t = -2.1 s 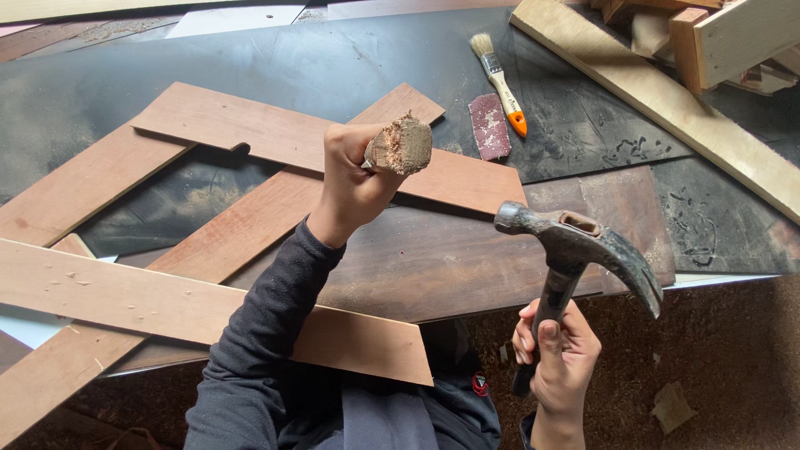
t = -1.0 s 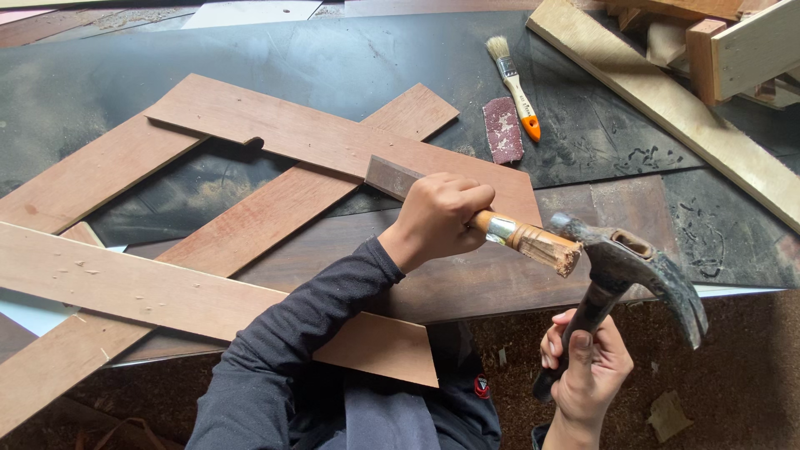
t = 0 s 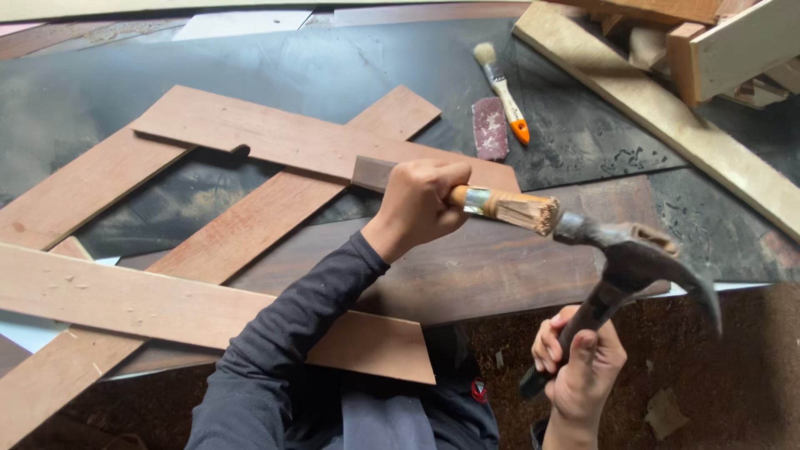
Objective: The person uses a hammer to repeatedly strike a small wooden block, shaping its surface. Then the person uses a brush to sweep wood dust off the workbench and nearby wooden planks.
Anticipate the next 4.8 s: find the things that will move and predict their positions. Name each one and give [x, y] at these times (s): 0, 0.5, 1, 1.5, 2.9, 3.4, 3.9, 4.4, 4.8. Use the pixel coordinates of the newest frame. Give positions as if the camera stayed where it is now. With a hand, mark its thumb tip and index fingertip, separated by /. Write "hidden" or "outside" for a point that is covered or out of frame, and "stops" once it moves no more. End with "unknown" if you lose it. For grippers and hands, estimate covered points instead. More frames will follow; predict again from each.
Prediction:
wooden-handled chisel: [456, 195] [457, 197] [447, 189] [356, 124] [375, 147] [380, 145] [425, 164] [431, 170] [433, 174]
claw hammer with black grip: [602, 302] [601, 306] [597, 291] [550, 281] [547, 283] [546, 284] [595, 290] [614, 271] [635, 284]
left hand: [463, 195]/[447, 194] [462, 199]/[446, 197] [453, 188]/[438, 189] [390, 126]/[371, 150] [404, 141]/[393, 163] [409, 141]/[402, 158] [453, 168]/[425, 176] [458, 173]/[432, 179] [457, 178]/[432, 181]
right hand: [588, 338]/[556, 327] [576, 341]/[545, 325] [586, 324]/[554, 317] [545, 312]/[519, 317] [541, 313]/[517, 317] [541, 315]/[516, 318] [580, 327]/[549, 313] [598, 310]/[563, 290] [609, 322]/[575, 300]

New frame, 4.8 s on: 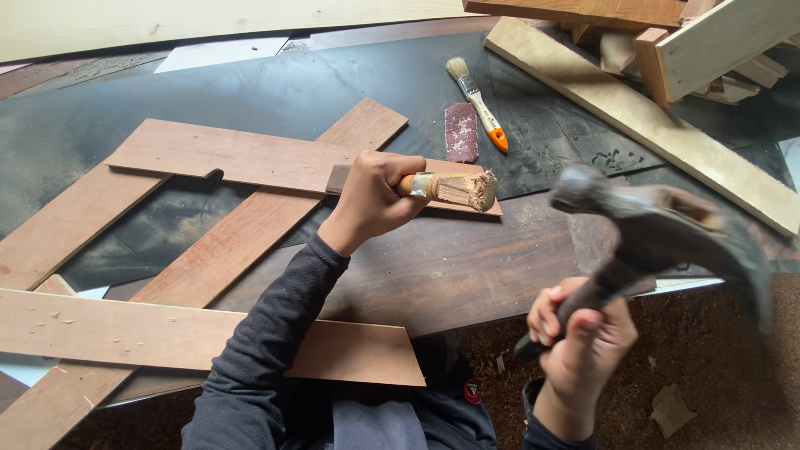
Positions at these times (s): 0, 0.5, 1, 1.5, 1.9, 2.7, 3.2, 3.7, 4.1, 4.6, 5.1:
wooden-handled chisel: [409, 185] [409, 184] [403, 184] [403, 185] [375, 150] [333, 128] [340, 130] [354, 132] [376, 150] [384, 151] [390, 154]
claw hammer with black grip: [610, 280] [679, 328] [577, 279] [648, 293] [548, 259] [550, 263] [544, 263] [531, 257] [549, 228] [530, 213] [528, 241]
left hand: [433, 187]/[409, 192] [434, 188]/[410, 193] [426, 185]/[401, 189] [428, 189]/[404, 192] [393, 157]/[396, 162] [364, 127]/[336, 152] [367, 131]/[343, 157] [380, 135]/[360, 157] [406, 149]/[406, 148] [414, 154]/[397, 166] [417, 157]/[393, 169]
right hand: [586, 321]/[556, 300] [656, 359]/[606, 307] [562, 317]/[535, 295] [619, 331]/[577, 302] [543, 296]/[524, 298] [544, 295]/[523, 298] [540, 294]/[520, 298] [530, 292]/[508, 293] [531, 273]/[508, 264] [517, 261]/[500, 256] [515, 276]/[498, 270]

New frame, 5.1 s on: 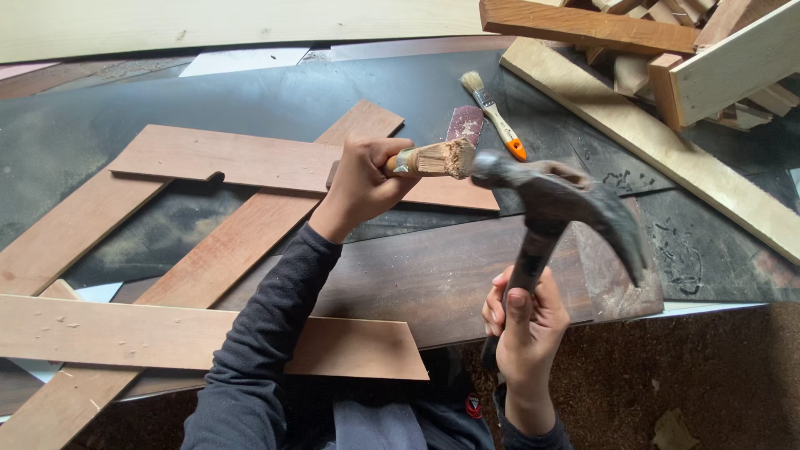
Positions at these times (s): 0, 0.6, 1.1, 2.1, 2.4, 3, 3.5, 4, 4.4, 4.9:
wooden-handled chisel: [398, 164] [397, 165] [309, 121] [289, 136] [255, 129] [320, 173] [312, 181] [311, 193] [327, 218] [346, 237]
claw hammer with black grip: [532, 256] [539, 254] [510, 258] [492, 259] [493, 247] [431, 185] [417, 162] [417, 175] [429, 198] [438, 217]
notched reddish wooden plank: [305, 165] [305, 165] [305, 165] [305, 165] [305, 165] [283, 155] [279, 156] [284, 161] [297, 174] [319, 185]
left hand: [425, 168]/[400, 179] [422, 167]/[393, 178] [350, 129]/[320, 154] [333, 141]/[318, 152] [303, 124]/[285, 143] [344, 167]/[330, 183] [340, 177]/[328, 180] [338, 186]/[327, 193] [355, 214]/[325, 218] [374, 224]/[344, 232]
right hand: [519, 291]/[502, 284] [526, 289]/[507, 286] [501, 287]/[492, 295] [479, 287]/[479, 294] [480, 278]/[483, 282] [427, 193]/[440, 182] [410, 168]/[422, 153] [418, 186]/[421, 168] [432, 209]/[436, 191] [446, 231]/[447, 209]

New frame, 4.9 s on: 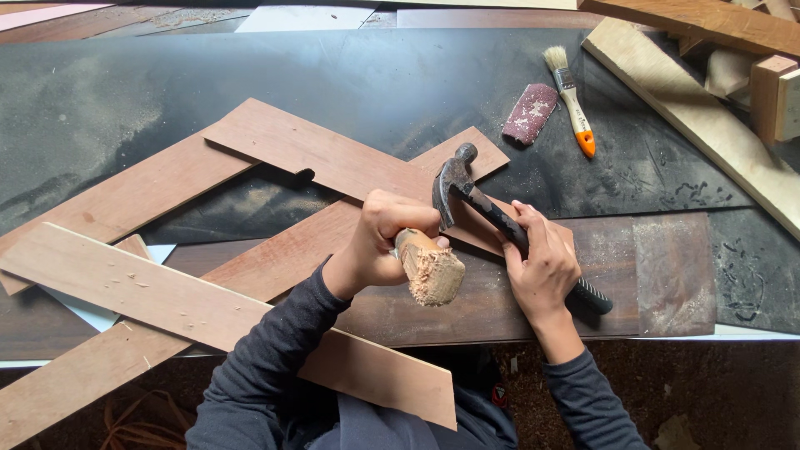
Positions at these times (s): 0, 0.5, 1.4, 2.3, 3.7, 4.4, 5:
wooden-handled chisel: [414, 250] [410, 239] [436, 232] [441, 228] [452, 172] [477, 154] [490, 155]
claw hammer with black grip: [505, 224] [504, 225] [509, 229] [509, 229] [593, 239] [592, 253] [595, 262]
left hand: [448, 241]/[412, 244] [446, 234]/[413, 239] [478, 223]/[436, 229] [482, 222]/[445, 227] [493, 177]/[470, 195] [508, 162]/[470, 180] [515, 164]/[481, 181]
right hand: [511, 239]/[518, 218] [509, 238]/[517, 211] [510, 236]/[520, 217] [510, 237]/[521, 212] [583, 259]/[590, 253] [582, 277]/[586, 269] [583, 283]/[584, 278]

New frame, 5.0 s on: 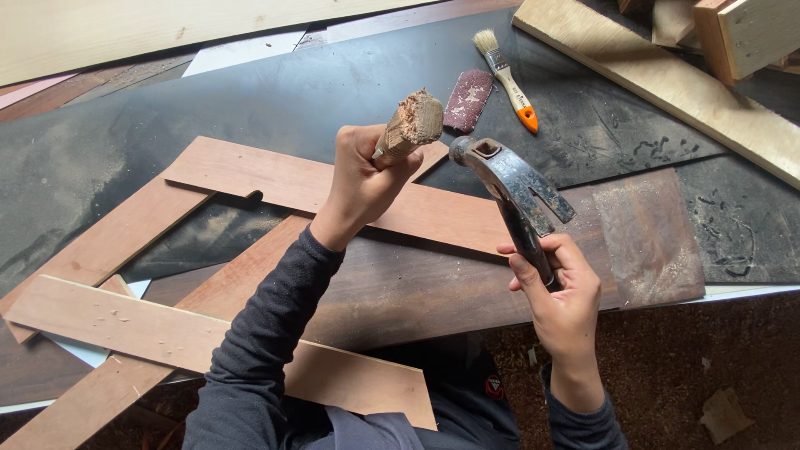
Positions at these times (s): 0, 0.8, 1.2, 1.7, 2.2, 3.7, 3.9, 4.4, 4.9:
wooden-handled chisel: [392, 146] [408, 147] [413, 152] [419, 159] [421, 165] [403, 148] [375, 151] [364, 148] [371, 143]
claw hammer with black grip: [522, 231] [572, 236] [591, 246] [602, 226] [600, 247] [573, 251] [557, 247] [550, 247] [545, 249]
left hand: [419, 150]/[391, 173] [435, 155]/[417, 171] [438, 162]/[433, 166] [443, 168]/[449, 149] [443, 169]/[449, 157] [426, 159]/[423, 154] [402, 156]/[384, 171] [393, 158]/[363, 178] [399, 153]/[370, 174]
right hand: [512, 255]/[518, 249] [559, 280]/[541, 273] [577, 296]/[560, 279] [588, 277]/[570, 273] [577, 288]/[564, 282] [559, 287]/[551, 291] [545, 284]/[539, 288] [539, 283]/[534, 291] [540, 285]/[534, 294]

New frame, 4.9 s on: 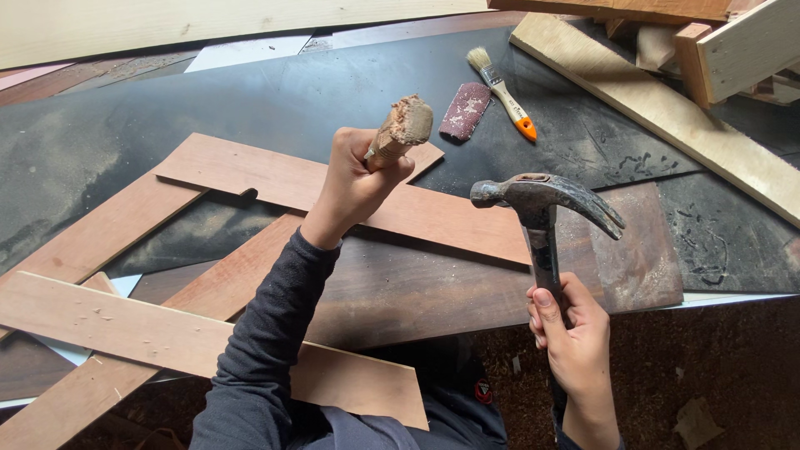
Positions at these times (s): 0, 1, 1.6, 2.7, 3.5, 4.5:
wooden-handled chisel: [385, 148] [385, 136] [417, 152] [428, 164] [423, 163] [394, 139]
claw hammer with black grip: [542, 256] hidden [629, 255] [625, 258] [590, 249] [572, 232]
left hand: [411, 158]/[381, 177] [411, 151]/[383, 170] [439, 162]/[430, 168] [445, 174]/[445, 169] [442, 175]/[439, 173] [414, 151]/[402, 160]

